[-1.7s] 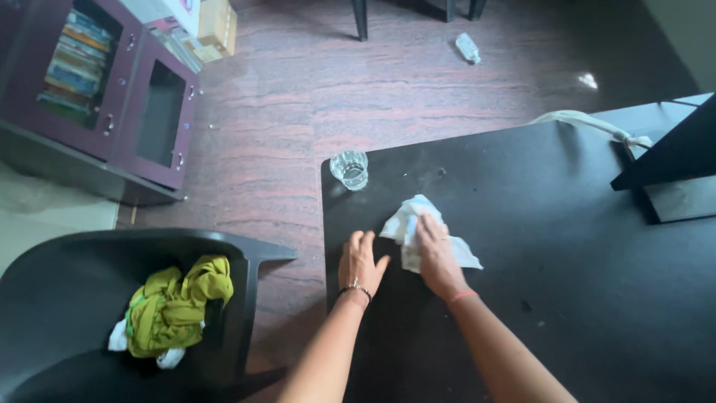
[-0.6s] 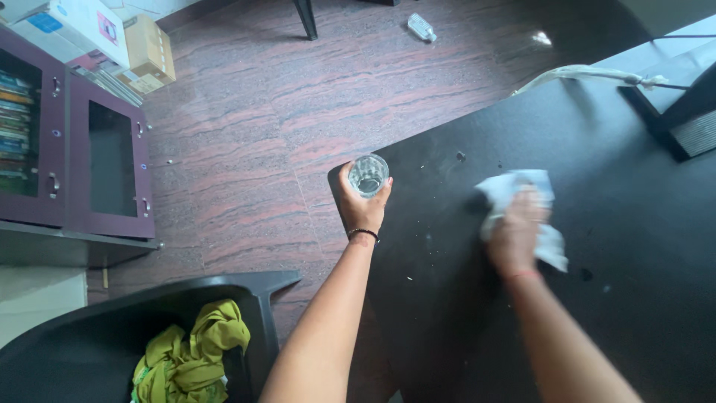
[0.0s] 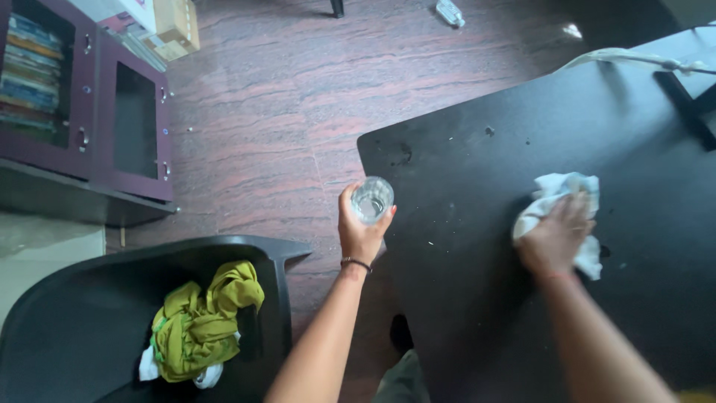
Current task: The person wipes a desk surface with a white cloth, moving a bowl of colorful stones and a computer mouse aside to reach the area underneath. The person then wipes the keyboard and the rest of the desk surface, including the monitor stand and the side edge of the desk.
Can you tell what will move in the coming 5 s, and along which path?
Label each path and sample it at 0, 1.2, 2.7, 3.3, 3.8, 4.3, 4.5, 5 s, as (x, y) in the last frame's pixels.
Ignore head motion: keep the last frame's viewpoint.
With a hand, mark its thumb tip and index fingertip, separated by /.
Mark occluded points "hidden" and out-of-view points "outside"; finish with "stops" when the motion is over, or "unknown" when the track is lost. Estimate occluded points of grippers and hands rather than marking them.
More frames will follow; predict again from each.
white cloth: (560, 216) (504, 225) (551, 168) (379, 196) (465, 132) (498, 112) (487, 116) (385, 167)
clear drinking glass: (371, 199) (308, 257) (320, 281) (324, 269) (312, 287) (297, 300) (302, 304) (351, 287)
left hand: (393, 208)/(359, 184) (337, 259)/(297, 235) (348, 290)/(316, 261) (351, 284)/(318, 250) (346, 300)/(311, 263) (337, 308)/(301, 273) (341, 312)/(308, 276) (381, 299)/(350, 261)
right hand: (537, 219)/(563, 190) (492, 237)/(502, 220) (542, 167)/(552, 150) (397, 205)/(374, 185) (435, 157)/(443, 133) (482, 132)/(498, 108) (460, 140)/(471, 110) (405, 168)/(397, 166)

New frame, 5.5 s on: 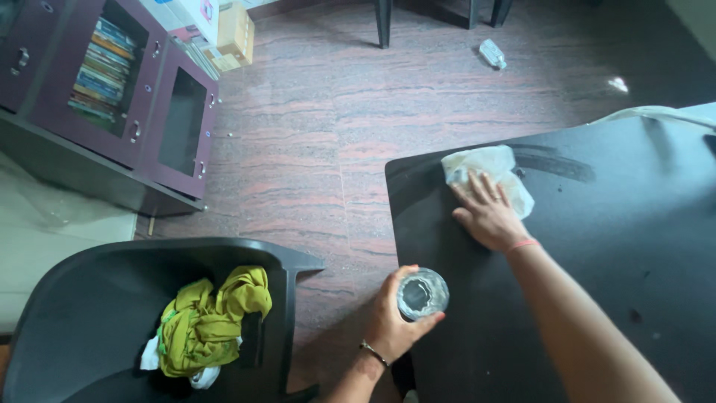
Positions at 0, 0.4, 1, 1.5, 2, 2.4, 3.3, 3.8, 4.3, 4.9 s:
white cloth: (487, 179) (548, 157) (596, 240) (548, 312) (506, 360) (544, 355) outside outside outside outside
clear drinking glass: (422, 294) (422, 292) (409, 304) (440, 302) stops
left hand: (440, 314)/(414, 268) (445, 317)/(422, 270) (431, 331)/(401, 271) (411, 342)/(389, 294) (407, 359)/(399, 311) (401, 373)/(390, 320) (399, 380)/(383, 351) (366, 345)/(362, 342) (351, 356)/(355, 341) outside/(348, 365)
right hand: (465, 210)/(466, 180) (491, 172)/(501, 148) (540, 246)/(541, 223) (518, 345)/(513, 309) outside/(488, 370) (498, 389)/(504, 358) outside outside/(540, 401) outside/(456, 371) outside/(409, 381)

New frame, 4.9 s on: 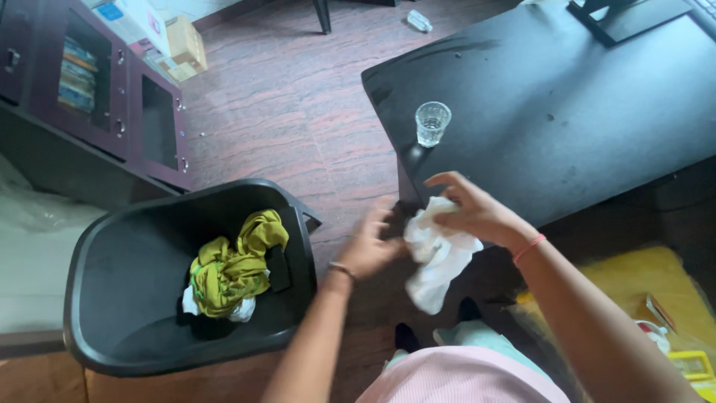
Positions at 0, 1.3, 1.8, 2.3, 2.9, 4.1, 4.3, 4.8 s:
white cloth: (439, 250) (557, 231) (501, 243) (474, 270) (465, 269) (435, 247) (427, 246) (434, 235)
left hand: (399, 249)/(384, 205) (441, 250)/(436, 237) (437, 245)/(431, 229) (409, 254)/(409, 239) (426, 236)/(419, 219) (424, 231)/(417, 206) (403, 236)/(413, 215) (425, 236)/(420, 222)
right hand: (434, 220)/(428, 186) (583, 225)/(559, 221) (500, 254)/(529, 224) (466, 277)/(498, 250) (465, 291)/(465, 260) (434, 258)/(435, 253) (421, 262)/(420, 255) (459, 257)/(467, 245)

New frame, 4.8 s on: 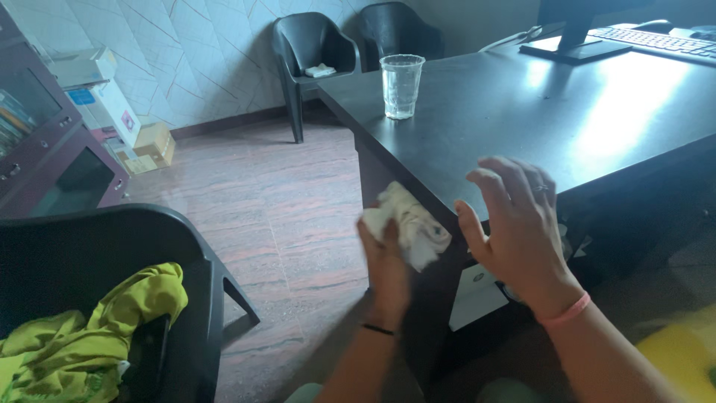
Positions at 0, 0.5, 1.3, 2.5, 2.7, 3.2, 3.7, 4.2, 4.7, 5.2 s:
white cloth: (407, 224) (396, 182) (402, 180) (401, 177) (433, 213) (427, 204) (435, 220) (440, 234) (456, 234) (425, 291)
left hand: (391, 221)/(382, 206) (414, 194)/(393, 173) (418, 190)/(398, 169) (415, 185)/(405, 176) (443, 219)/(427, 201) (436, 218)/(425, 199) (445, 238)/(429, 214) (452, 259)/(435, 230) (466, 264)/(450, 238) (433, 307)/(422, 286)
right hand: (452, 209)/(466, 181) (456, 221)/(472, 193) (454, 221)/(471, 186) (452, 225)/(476, 200) (457, 229)/(476, 201) (462, 232)/(479, 198) (459, 229)/(470, 194) (478, 265)/(498, 228) (489, 317)/(499, 289) (444, 335)/(436, 315)

